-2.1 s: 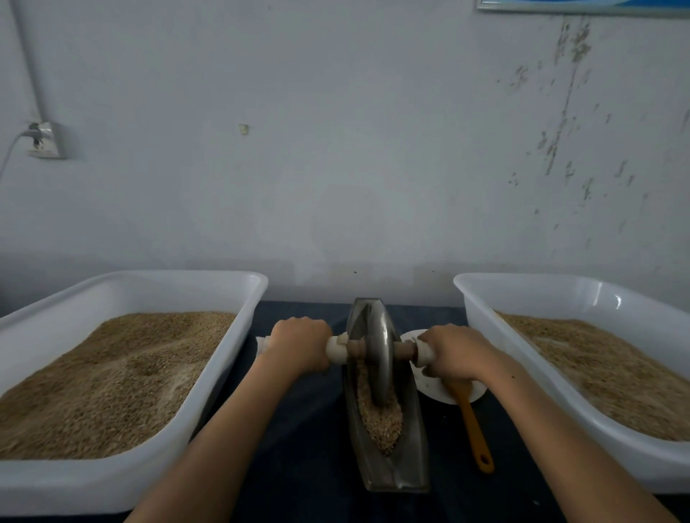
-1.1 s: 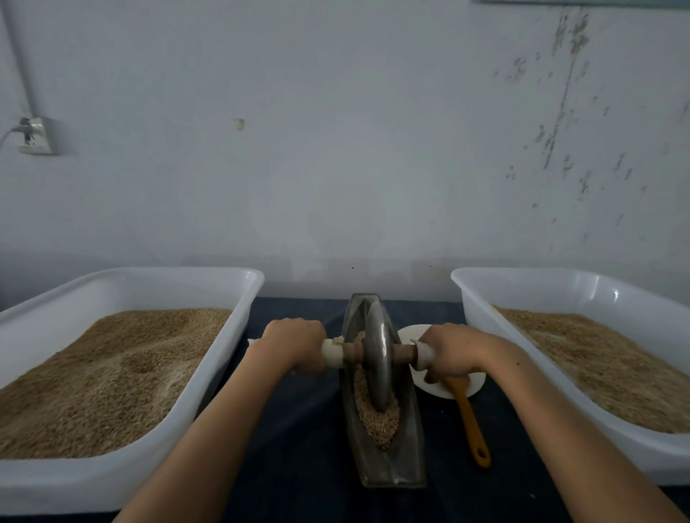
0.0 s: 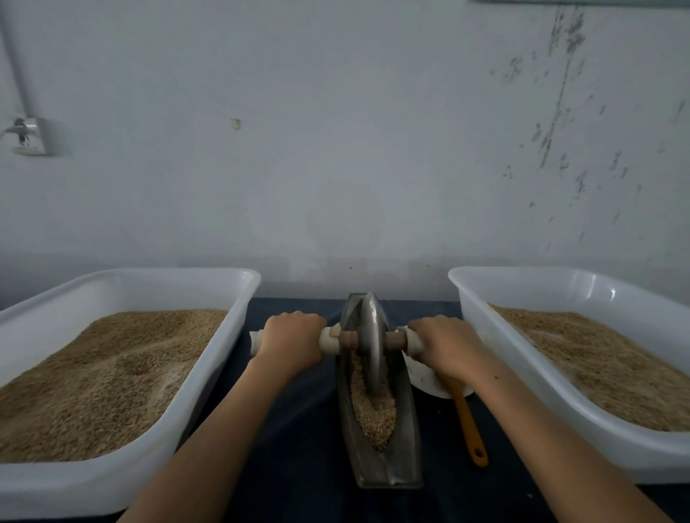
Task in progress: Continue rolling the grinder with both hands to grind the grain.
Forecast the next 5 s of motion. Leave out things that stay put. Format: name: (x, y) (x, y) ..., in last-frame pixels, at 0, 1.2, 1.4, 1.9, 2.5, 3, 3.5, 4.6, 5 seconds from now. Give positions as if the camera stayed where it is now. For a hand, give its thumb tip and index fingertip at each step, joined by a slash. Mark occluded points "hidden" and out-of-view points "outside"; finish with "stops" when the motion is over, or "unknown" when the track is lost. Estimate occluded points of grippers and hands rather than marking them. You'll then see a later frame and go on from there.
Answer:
left hand: (319, 343)/(317, 338) (313, 377)/(311, 363) (315, 373)/(313, 361) (320, 361)/(317, 344) (322, 343)/(319, 336) (319, 366)/(317, 348) stops
right hand: (409, 345)/(410, 345) (421, 365)/(416, 355) (419, 364)/(415, 355) (421, 372)/(418, 358) (409, 339)/(411, 342) (418, 365)/(416, 356) (415, 354)/(412, 351) (414, 345)/(409, 344) (414, 347)/(408, 344)

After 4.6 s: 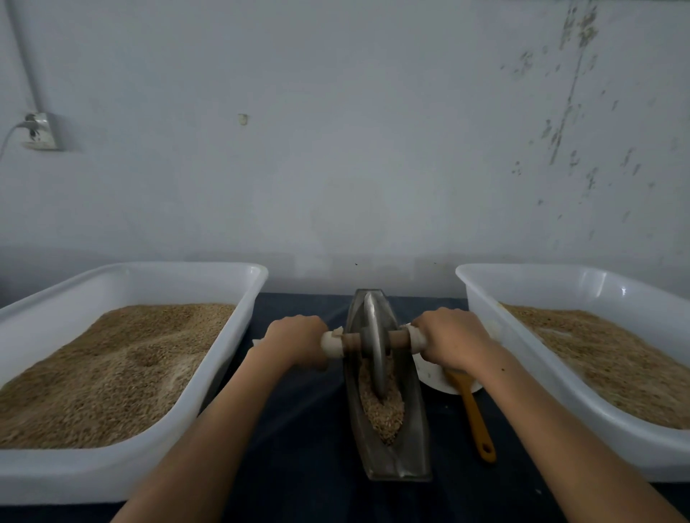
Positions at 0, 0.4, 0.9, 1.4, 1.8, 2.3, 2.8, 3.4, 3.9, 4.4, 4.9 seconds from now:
left hand: (322, 361)/(323, 347) (323, 358)/(322, 343) (330, 335)/(328, 326) (321, 372)/(321, 356) (327, 350)/(325, 341) (330, 346)/(328, 337) (331, 361)/(332, 343) (327, 369)/(326, 354) (330, 336)/(328, 334) (329, 363)/(328, 346) (330, 334)/(327, 326)
right hand: (422, 341)/(417, 339) (421, 343)/(415, 340) (411, 342)/(415, 342) (424, 353)/(421, 347) (417, 339)/(417, 339) (417, 336)/(418, 339) (428, 373)/(425, 360) (424, 351)/(420, 344) (416, 330)/(417, 333) (425, 362)/(423, 354) (420, 344)/(420, 345)

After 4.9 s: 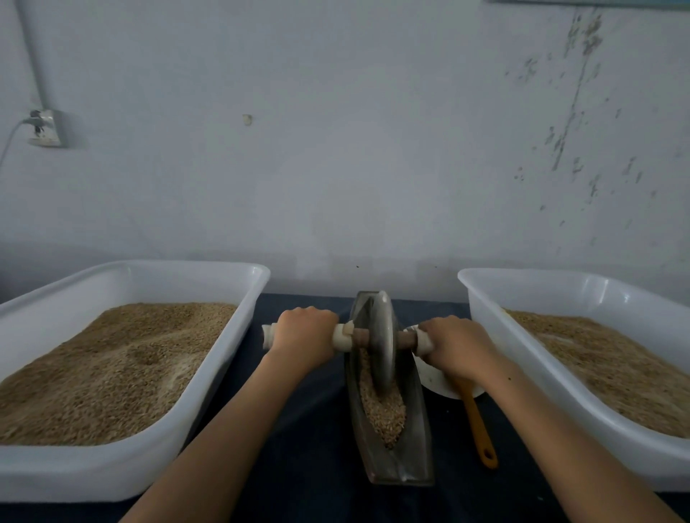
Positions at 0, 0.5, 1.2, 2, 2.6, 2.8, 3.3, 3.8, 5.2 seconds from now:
left hand: (331, 336)/(329, 328) (328, 359)/(327, 346) (329, 364)/(329, 346) (325, 370)/(324, 353) (328, 351)/(325, 340) (326, 368)/(326, 351) (332, 341)/(327, 335) (328, 365)/(328, 348) (327, 355)/(322, 342)
right hand: (421, 347)/(421, 349) (420, 344)/(422, 345) (426, 369)/(424, 357) (428, 369)/(424, 358) (423, 357)/(424, 350) (429, 373)/(429, 359) (416, 333)/(421, 339) (430, 369)/(430, 359) (428, 355)/(427, 349)

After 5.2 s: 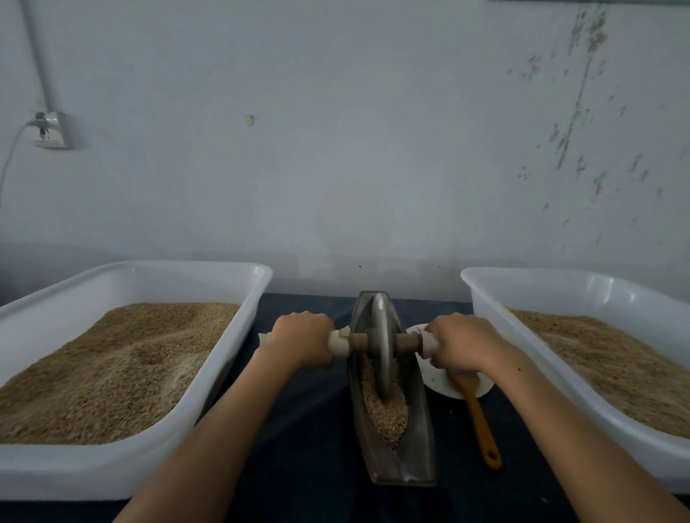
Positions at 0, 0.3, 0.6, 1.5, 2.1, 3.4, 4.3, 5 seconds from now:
left hand: (329, 355)/(325, 342) (330, 363)/(327, 344) (331, 348)/(328, 339) (333, 339)/(330, 332) (332, 356)/(328, 342) (330, 352)/(325, 342) (330, 350)/(327, 339) (333, 336)/(328, 331)
right hand: (431, 355)/(429, 348) (433, 369)/(432, 358) (421, 333)/(426, 339) (420, 336)/(426, 342) (430, 359)/(431, 354) (427, 345)/(429, 345) (425, 340)/(427, 343) (422, 331)/(426, 339)

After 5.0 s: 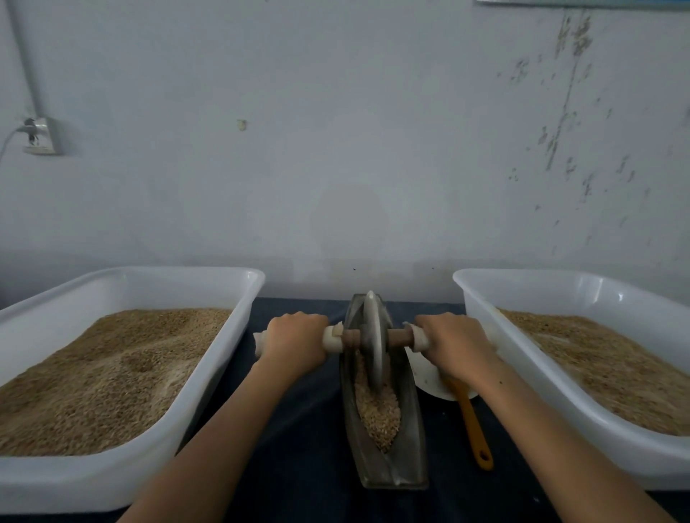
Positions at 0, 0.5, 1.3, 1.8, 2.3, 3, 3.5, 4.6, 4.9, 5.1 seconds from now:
metal grinding wheel with two handles: (374, 338) (375, 353) (376, 353) (370, 339) (378, 356) (374, 350) (373, 341) (371, 339) (376, 353) (373, 345)
left hand: (326, 340)/(321, 335) (318, 378)/(317, 358) (318, 375)/(316, 360) (323, 348)/(318, 342) (316, 377)/(313, 368) (318, 375)/(314, 358) (321, 356)/(316, 346) (324, 348)/(319, 337) (317, 376)/(316, 360) (319, 364)/(317, 350)
right hand: (414, 333)/(419, 341) (428, 370)/(422, 360) (427, 372)/(425, 362) (413, 331)/(415, 332) (428, 380)/(426, 365) (429, 363)/(424, 356) (414, 335)/(420, 342) (417, 334)/(419, 338) (428, 373)/(424, 361) (421, 351)/(419, 349)

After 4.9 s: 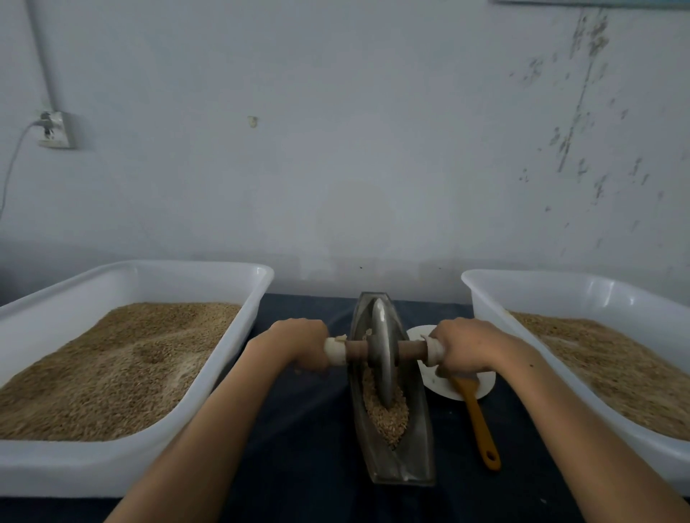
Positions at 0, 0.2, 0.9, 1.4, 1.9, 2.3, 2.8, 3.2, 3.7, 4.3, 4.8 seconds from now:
metal grinding wheel with two handles: (384, 350) (381, 343) (385, 350) (382, 338) (385, 347) (380, 338) (381, 343) (381, 342) (383, 342) (384, 350) (383, 335)
left hand: (324, 372)/(324, 356) (327, 360)/(324, 346) (324, 370)/(324, 353) (331, 347)/(326, 336) (328, 363)/(326, 346) (327, 352)/(326, 342) (328, 358)/(326, 344) (328, 355)/(325, 340) (329, 355)/(327, 341) (326, 371)/(323, 357) (333, 336)/(328, 329)
right hand: (435, 372)/(432, 360) (428, 350)/(426, 347) (435, 374)/(432, 361) (419, 333)/(427, 340) (433, 369)/(432, 358) (422, 334)/(427, 339) (428, 351)/(427, 346) (427, 350)/(429, 347) (428, 351)/(430, 349) (436, 376)/(435, 363) (423, 332)/(425, 337)

